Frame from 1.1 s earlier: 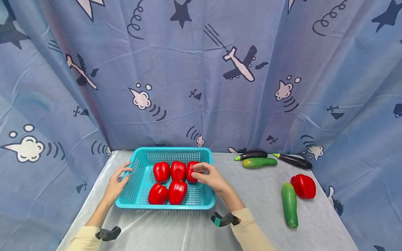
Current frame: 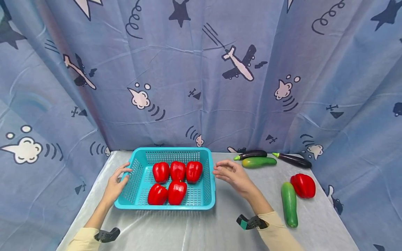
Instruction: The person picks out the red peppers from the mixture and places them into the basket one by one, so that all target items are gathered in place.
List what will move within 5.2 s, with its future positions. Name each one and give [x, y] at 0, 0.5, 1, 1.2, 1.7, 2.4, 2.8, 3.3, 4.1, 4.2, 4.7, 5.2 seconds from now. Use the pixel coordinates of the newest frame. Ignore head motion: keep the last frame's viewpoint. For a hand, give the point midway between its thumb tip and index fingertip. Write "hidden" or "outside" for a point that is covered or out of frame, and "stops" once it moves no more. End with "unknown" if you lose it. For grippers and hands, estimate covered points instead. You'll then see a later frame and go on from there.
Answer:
red bell pepper: [303, 185] [303, 185] [303, 185] [303, 185] [303, 185] [303, 185] [303, 185] [303, 185] [302, 186] [302, 186] [303, 177] [290, 172]
right hand: [223, 166] [239, 166] [253, 166] [257, 167] [270, 170] [304, 166] [316, 166] [313, 171] [307, 177] [308, 177] [311, 169] [300, 163]

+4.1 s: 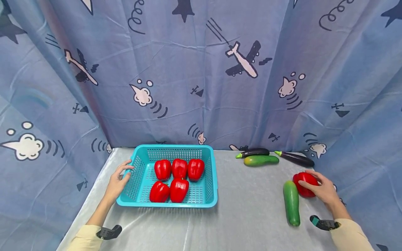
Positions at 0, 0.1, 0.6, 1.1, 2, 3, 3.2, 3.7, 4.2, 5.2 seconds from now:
red bell pepper: [305, 185] [305, 185] [307, 176] [294, 171] [269, 168] [227, 166] [219, 166] [205, 170] [198, 181] [197, 188]
right hand: [310, 176] [311, 176] [315, 168] [304, 162] [275, 161] [233, 161] [225, 161] [210, 165] [203, 176] [202, 184]

